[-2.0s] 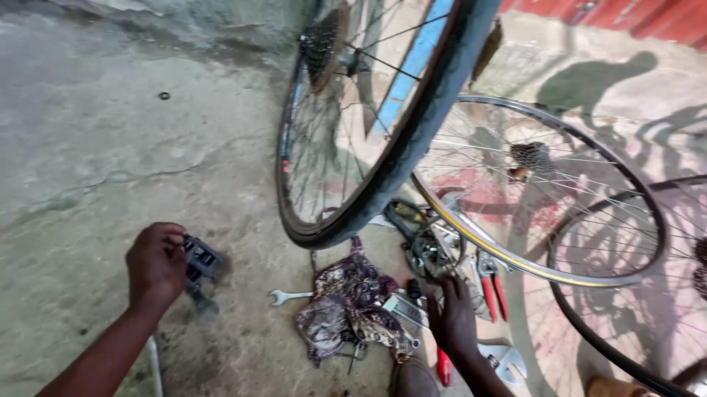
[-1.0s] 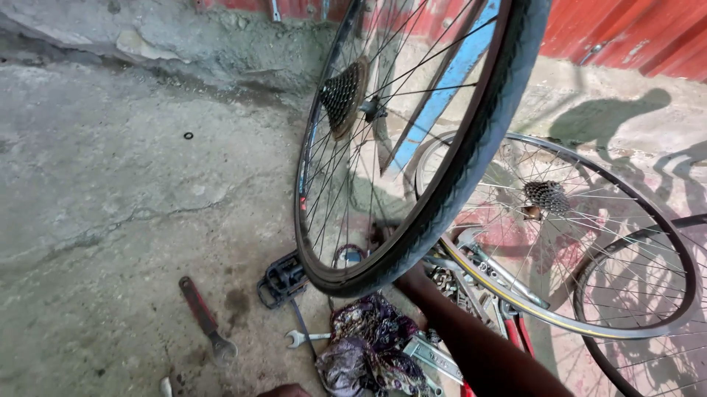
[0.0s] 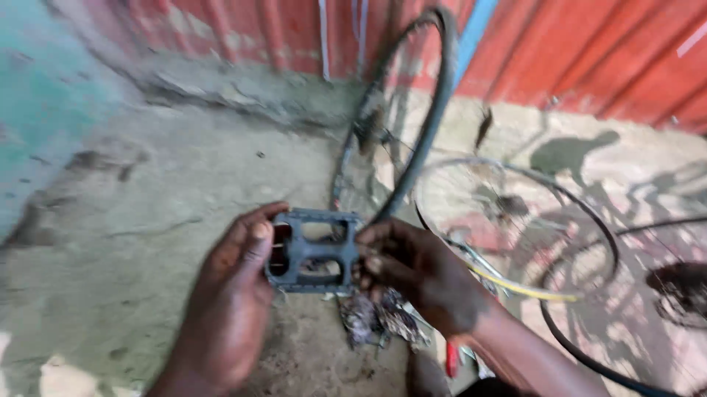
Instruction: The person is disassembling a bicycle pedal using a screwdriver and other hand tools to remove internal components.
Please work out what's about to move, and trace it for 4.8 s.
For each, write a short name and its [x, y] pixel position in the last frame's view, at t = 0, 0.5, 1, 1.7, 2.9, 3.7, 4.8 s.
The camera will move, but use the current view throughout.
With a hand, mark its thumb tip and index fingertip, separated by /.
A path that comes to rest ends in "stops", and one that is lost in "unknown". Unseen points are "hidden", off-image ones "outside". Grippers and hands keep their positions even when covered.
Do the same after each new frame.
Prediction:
black bicycle pedal with orange reflectors: [314, 251] [277, 253] [290, 263] [313, 262] [300, 275] [271, 245] [255, 292]
red-handled screwdriver: [452, 348] [452, 348] [452, 348] [452, 348] [452, 348] [465, 315] [281, 270]
left hand: [265, 232]/[290, 211] [284, 261]/[261, 211] [292, 286]/[267, 220] [316, 270]/[308, 238] [317, 272]/[309, 262] [251, 249]/[256, 242] [191, 260]/[268, 241]
right hand: [369, 262]/[357, 243] [337, 254]/[330, 245] [348, 257]/[346, 297] [366, 249]/[364, 291] [352, 269]/[341, 311] [464, 318]/[478, 326] [266, 328]/[270, 311]

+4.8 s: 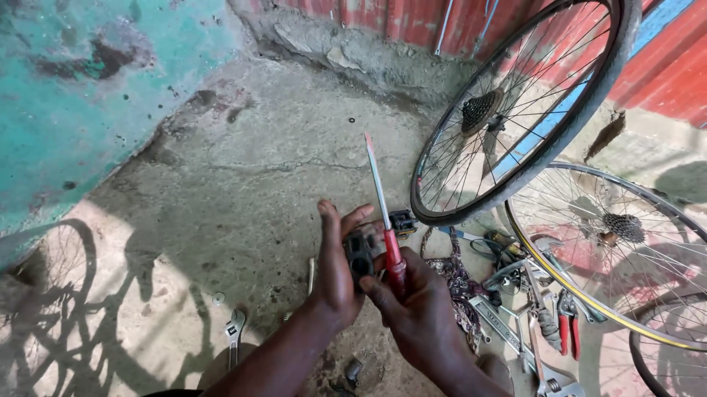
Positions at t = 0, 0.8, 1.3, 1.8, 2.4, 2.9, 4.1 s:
black bicycle pedal with orange reflectors: [362, 254] [327, 222] [323, 219] [324, 219] [326, 207] [330, 205] [328, 200]
red-handled screwdriver: [391, 240] [394, 293] [399, 297] [393, 287] [384, 298] [385, 299] [390, 295]
left hand: [314, 211]/[373, 209] [291, 179]/[339, 179] [299, 184]/[342, 171] [314, 195]/[320, 184] [299, 190]/[321, 161] [285, 176]/[328, 161] [279, 177]/[327, 159]
right hand: [366, 289]/[371, 275] [418, 334]/[409, 298] [432, 340]/[409, 301] [423, 338]/[412, 295] [413, 349]/[402, 314] [413, 348]/[403, 317] [420, 344]/[404, 306]

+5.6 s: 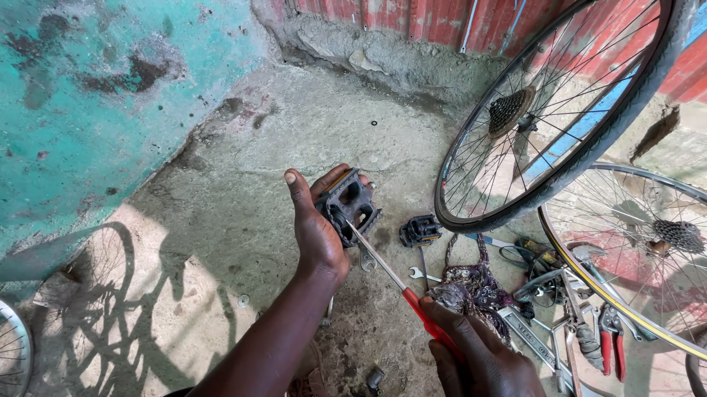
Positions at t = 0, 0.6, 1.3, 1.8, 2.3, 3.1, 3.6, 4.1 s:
black bicycle pedal with orange reflectors: [348, 206] [347, 206] [347, 214] [354, 211] [342, 206] [346, 216] [361, 227] [366, 237]
red-handled screwdriver: [411, 298] [400, 310] [417, 297] [424, 290] [416, 294] [397, 298] [392, 286] [420, 253]
left hand: [284, 181]/[342, 165] [309, 179]/[341, 167] [288, 180]/[350, 170] [294, 182]/[362, 167] [280, 180]/[340, 160] [322, 189]/[337, 192] [334, 198]/[357, 195] [342, 196]/[372, 203]
right hand: [440, 350]/[426, 309] [415, 357]/[407, 313] [452, 344]/[433, 309] [455, 343]/[440, 303] [447, 345]/[433, 306] [414, 340]/[403, 310] [409, 325]/[403, 293] [395, 315]/[427, 283]

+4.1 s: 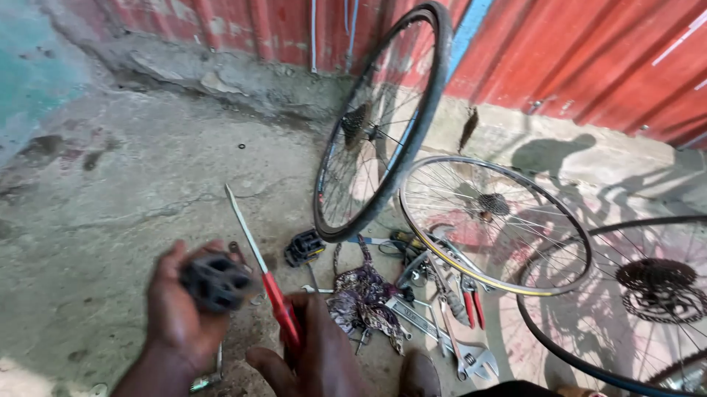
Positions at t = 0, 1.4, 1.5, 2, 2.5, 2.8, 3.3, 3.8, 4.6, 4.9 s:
black bicycle pedal with orange reflectors: [217, 282] [203, 256] [204, 257] [204, 257] [203, 261] [207, 263] [220, 277] [205, 267] [221, 256] [209, 256]
red-handled screwdriver: [271, 283] [296, 288] [297, 288] [298, 288] [296, 291] [298, 293] [309, 296] [298, 293] [303, 271] [302, 275]
left hand: [175, 246]/[216, 243] [222, 274]/[217, 246] [223, 275]/[217, 248] [223, 276]/[213, 253] [219, 280]/[215, 261] [224, 285]/[213, 261] [223, 291]/[216, 276] [220, 288]/[198, 265] [239, 275]/[228, 262] [227, 272]/[218, 257]
right hand: [255, 358]/[284, 312] [328, 313]/[311, 290] [328, 311]/[311, 289] [331, 313]/[312, 290] [330, 316]/[312, 295] [332, 316]/[313, 296] [340, 313]/[330, 294] [330, 314]/[316, 293] [330, 290]/[331, 275] [329, 295]/[333, 273]

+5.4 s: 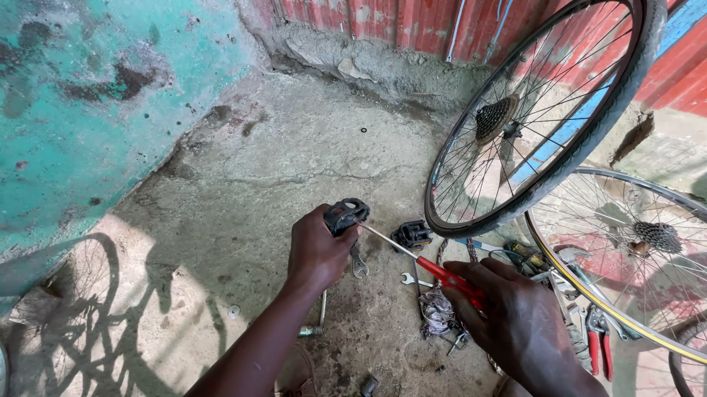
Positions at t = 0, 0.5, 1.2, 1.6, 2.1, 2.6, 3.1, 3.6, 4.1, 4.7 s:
black bicycle pedal with orange reflectors: [346, 216] [351, 229] [336, 225] [333, 220] [311, 199] [322, 204] [326, 211] [316, 201] [310, 213] [308, 214]
red-handled screwdriver: [425, 264] [423, 268] [395, 280] [383, 292] [368, 294] [379, 289] [388, 281] [370, 281] [376, 287] [376, 293]
left hand: [354, 234]/[349, 223] [345, 211]/[355, 231] [319, 203]/[334, 209] [311, 200]/[326, 219] [290, 201]/[309, 206] [299, 208]/[314, 210] [292, 195]/[320, 216] [289, 188]/[310, 206] [297, 191]/[296, 172] [294, 198]/[300, 187]
right hand: [453, 292]/[451, 271] [458, 300]/[451, 278] [427, 319]/[419, 284] [411, 332]/[390, 291] [415, 346]/[370, 289] [402, 330]/[388, 291] [409, 314]/[396, 275] [392, 323]/[397, 291] [405, 332]/[396, 299] [410, 346]/[394, 307]

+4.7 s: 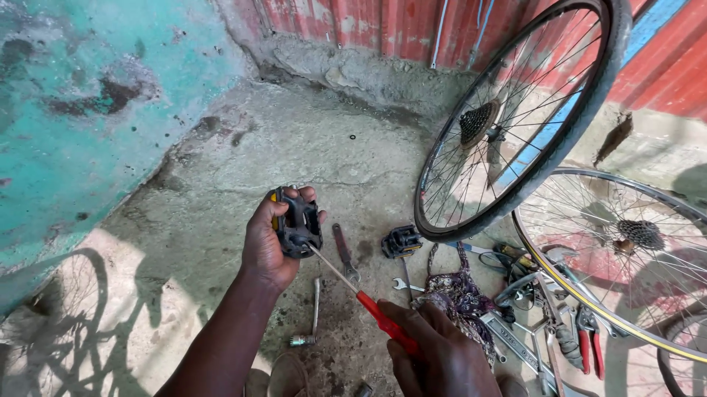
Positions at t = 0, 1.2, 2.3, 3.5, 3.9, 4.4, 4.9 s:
black bicycle pedal with orange reflectors: [296, 224] [296, 224] [299, 229] [280, 246] hidden hidden hidden
red-handled screwdriver: [365, 299] [353, 303] [361, 301] [380, 257] [381, 298] [393, 313] hidden
left hand: [282, 208]/[288, 198] [270, 185]/[287, 196] [284, 194]/[296, 204] [289, 241]/[301, 243] [340, 333]/[313, 320] [166, 362]/[184, 352] outside
right hand: [399, 350]/[382, 312] [381, 355]/[366, 312] [388, 345]/[375, 311] [389, 284]/[398, 309] [378, 339]/[388, 341] [394, 346]/[407, 322] [290, 338]/[288, 331]

